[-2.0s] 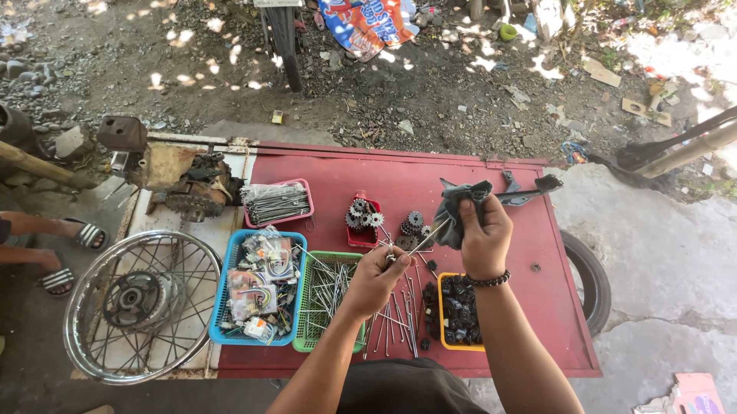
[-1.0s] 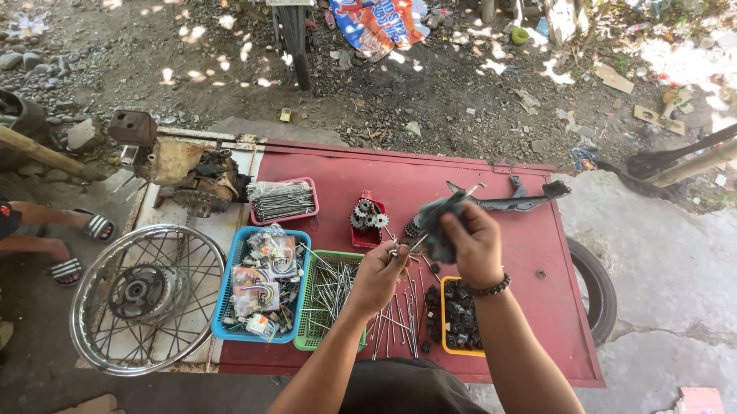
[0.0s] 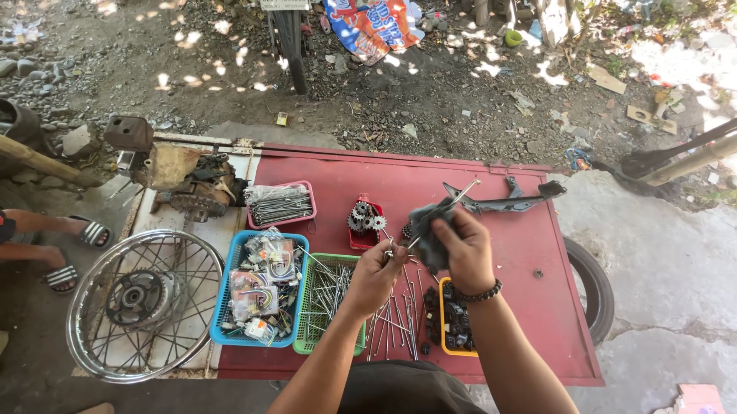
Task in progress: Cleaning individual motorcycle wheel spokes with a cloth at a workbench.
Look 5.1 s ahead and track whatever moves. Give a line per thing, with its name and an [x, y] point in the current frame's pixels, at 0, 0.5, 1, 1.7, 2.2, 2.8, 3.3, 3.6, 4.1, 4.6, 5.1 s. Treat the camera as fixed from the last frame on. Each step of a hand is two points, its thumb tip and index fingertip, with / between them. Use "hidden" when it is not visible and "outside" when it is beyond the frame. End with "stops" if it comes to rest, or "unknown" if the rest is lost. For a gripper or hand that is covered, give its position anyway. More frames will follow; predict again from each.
dark grey cleaning cloth: [430, 232] [452, 217] [387, 263] [395, 235] [420, 228] [449, 214] [448, 208] [472, 206] [475, 210] stops
small bunch of metal spokes: [403, 250] [397, 253] [352, 244] [381, 243] [401, 242] [409, 240] [409, 240] [412, 248] stops
left hand: [402, 250]/[405, 266] [400, 250]/[403, 254] [369, 235]/[370, 232] [408, 269]/[378, 207] [407, 251]/[408, 234] [403, 251]/[412, 250] [408, 252]/[412, 264] [410, 262]/[413, 271] [413, 263]/[414, 277] [418, 262]/[417, 271] [411, 254]/[413, 270]
right hand: [436, 221]/[435, 219] [463, 207]/[459, 200] [381, 253]/[382, 256] [380, 249]/[387, 238] [404, 228]/[407, 224] [435, 200]/[440, 210] [465, 204]/[456, 198] [488, 193]/[481, 195] [479, 197]/[475, 195] [489, 192]/[483, 189] [481, 194]/[475, 192]

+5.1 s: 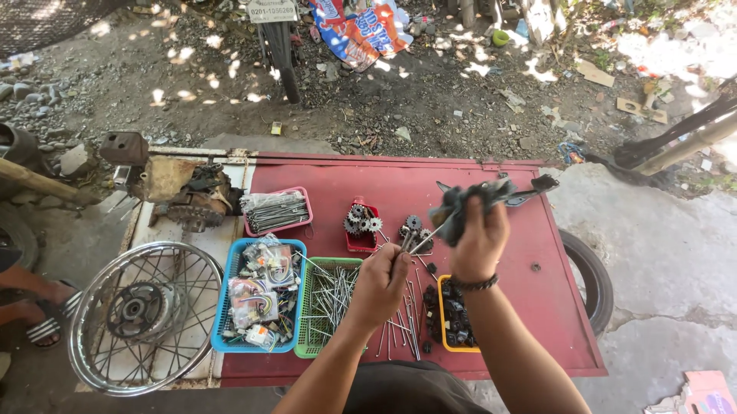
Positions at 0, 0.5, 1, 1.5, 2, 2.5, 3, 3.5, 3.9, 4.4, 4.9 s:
dark grey cleaning cloth: [466, 207] [467, 209] [423, 208] [401, 227] [408, 219] [388, 230] [428, 203] [416, 228] [419, 207] [418, 219] [455, 207]
small bunch of metal spokes: [409, 247] [401, 246] [385, 245] [381, 238] [340, 230] [357, 231] [400, 241] [395, 238] [398, 241] [409, 240] [427, 249]
left hand: [404, 255]/[407, 271] [403, 258]/[402, 272] [396, 252]/[394, 267] [393, 248]/[393, 265] [336, 226]/[350, 225] [355, 235]/[360, 236] [393, 254]/[397, 255] [398, 250]/[404, 252] [399, 252]/[406, 255] [407, 258]/[412, 263] [420, 263]/[425, 270]
right hand: [469, 192]/[462, 191] [471, 192]/[467, 193] [425, 195]/[420, 201] [397, 223]/[398, 225] [405, 206]/[402, 203] [390, 218]/[386, 215] [428, 186]/[427, 188] [415, 218]/[420, 224] [429, 222]/[425, 197] [428, 215]/[426, 199] [474, 192]/[469, 185]

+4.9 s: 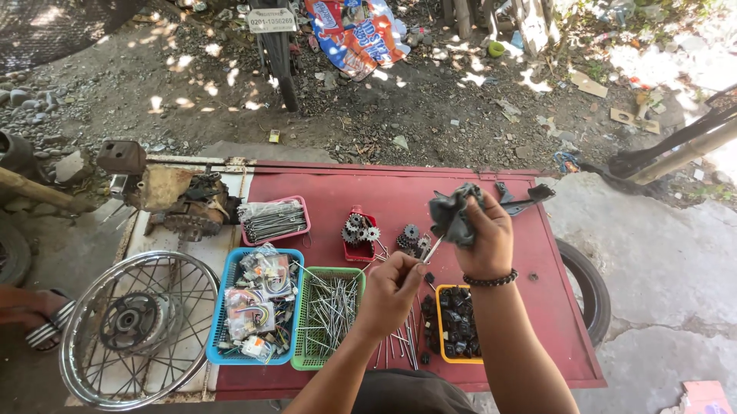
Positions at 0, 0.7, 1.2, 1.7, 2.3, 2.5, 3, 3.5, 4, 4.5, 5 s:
dark grey cleaning cloth: [454, 213] [449, 220] [427, 235] [384, 280] [400, 231] [424, 218] [440, 215] [453, 221] [449, 210] [411, 261] [437, 269]
small bunch of metal spokes: [427, 255] [412, 251] [406, 253] [325, 237] [396, 252] [408, 250] [418, 253] [425, 262] [420, 254] [391, 225] [360, 238]
left hand: [420, 269]/[426, 276] [403, 266]/[408, 275] [405, 269]/[407, 281] [330, 246]/[337, 234] [403, 257]/[399, 256] [400, 265]/[408, 266] [410, 269]/[418, 274] [412, 279]/[427, 280] [404, 270]/[418, 279] [396, 236]/[405, 235] [358, 253]/[367, 246]
right hand: [473, 198]/[468, 191] [456, 203]/[457, 198] [430, 221]/[430, 216] [370, 280]/[373, 272] [397, 226]/[397, 212] [429, 206]/[429, 198] [439, 209]/[444, 200] [482, 202]/[455, 217] [468, 195]/[455, 198] [404, 263]/[400, 261] [429, 266]/[426, 272]

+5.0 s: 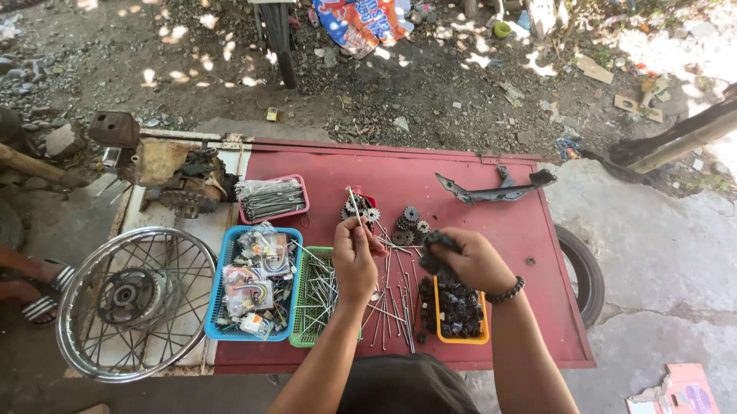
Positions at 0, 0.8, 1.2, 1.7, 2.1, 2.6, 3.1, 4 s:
dark grey cleaning cloth: [438, 251] [448, 270] [444, 265] [442, 260] [441, 263] [434, 261] stops
small bunch of metal spokes: [360, 217] [340, 289] hidden hidden hidden hidden hidden hidden
bunch of metal spokes: [385, 313] [385, 313] [385, 313] [395, 305] [393, 315] [391, 303] [388, 297] [404, 280]
left hand: [358, 232]/[367, 225] [351, 293]/[334, 293] [394, 290]/[382, 291] [410, 308]/[387, 289] [410, 318]/[379, 302] [390, 305]/[383, 292] [383, 300]/[376, 287] [407, 275]/[415, 275]
right hand: [429, 247]/[426, 253] [452, 261]/[448, 262] [450, 254]/[447, 254] [449, 251]/[445, 252] [447, 255]/[444, 256] [440, 252]/[437, 255] stops

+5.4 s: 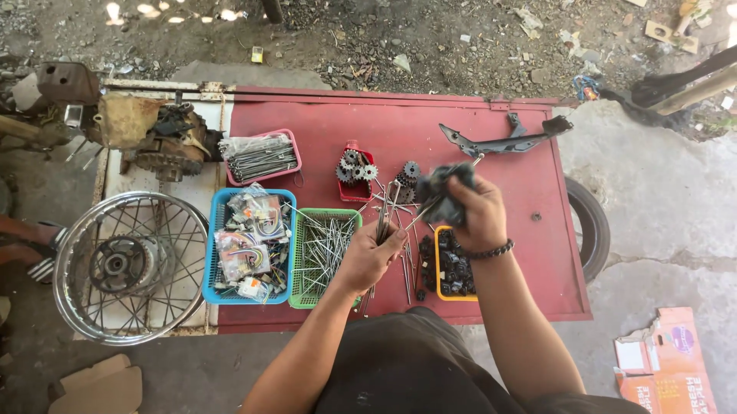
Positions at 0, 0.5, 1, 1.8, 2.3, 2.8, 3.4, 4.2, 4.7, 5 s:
dark grey cleaning cloth: [444, 193] [458, 194] [468, 186] [481, 187] [426, 218] [435, 205] [379, 226] [450, 185] [468, 181] [476, 191]
bunch of metal spokes: [382, 229] [369, 223] [378, 228] [391, 226] [388, 228] [380, 231] [337, 220] [381, 229] [388, 234] [386, 235]
left hand: [403, 232]/[400, 250] [388, 228]/[388, 244] [403, 232]/[397, 248] [412, 223]/[411, 244] [414, 231]/[406, 247] [408, 234]/[399, 244] [347, 207]/[354, 208] [398, 227]/[407, 236] [408, 238]/[406, 250] [408, 240]/[404, 252]
right hand: [451, 175]/[450, 178] [471, 181]/[463, 188] [479, 167]/[473, 182] [484, 162]/[484, 177] [420, 213]/[426, 214] [430, 186]/[433, 189] [371, 224]/[375, 224] [463, 162]/[461, 168] [469, 166]/[478, 157] [517, 178]/[484, 174]

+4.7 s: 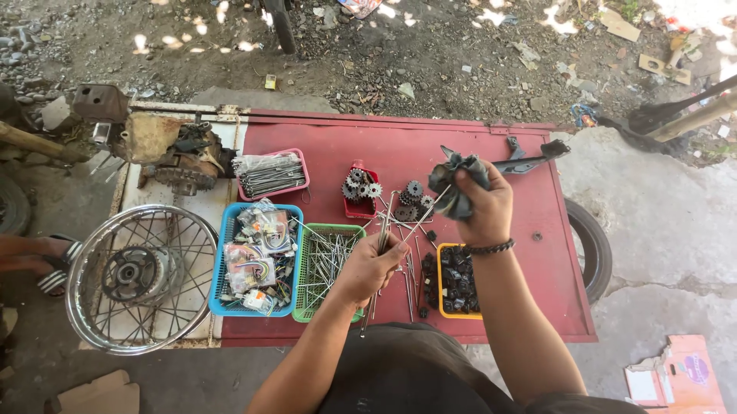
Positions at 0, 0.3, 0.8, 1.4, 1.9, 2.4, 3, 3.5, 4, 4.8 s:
dark grey cleaning cloth: [457, 186] [463, 192] [465, 200] [467, 195] [459, 179] [407, 219] [378, 259] [406, 207] [402, 240] [396, 228]
bunch of metal spokes: [383, 241] [382, 242] [387, 248] [385, 254] [387, 245] [361, 235] [337, 235] [387, 235] [365, 205] [366, 205]
left hand: [404, 245]/[401, 257] [403, 246]/[399, 258] [410, 249]/[406, 260] [411, 261]/[408, 271] [409, 248]/[406, 262] [382, 224]/[381, 246] [343, 223]/[348, 223] [391, 222]/[404, 227] [350, 182]/[365, 177] [361, 187]/[369, 184]
right hand: [456, 171]/[465, 163] [500, 177]/[470, 175] [473, 199]/[468, 183] [479, 177]/[477, 170] [468, 164]/[460, 158] [410, 208]/[406, 200] [379, 252]/[377, 250] [406, 194]/[401, 193] [384, 232]/[385, 230] [387, 230]/[391, 231]

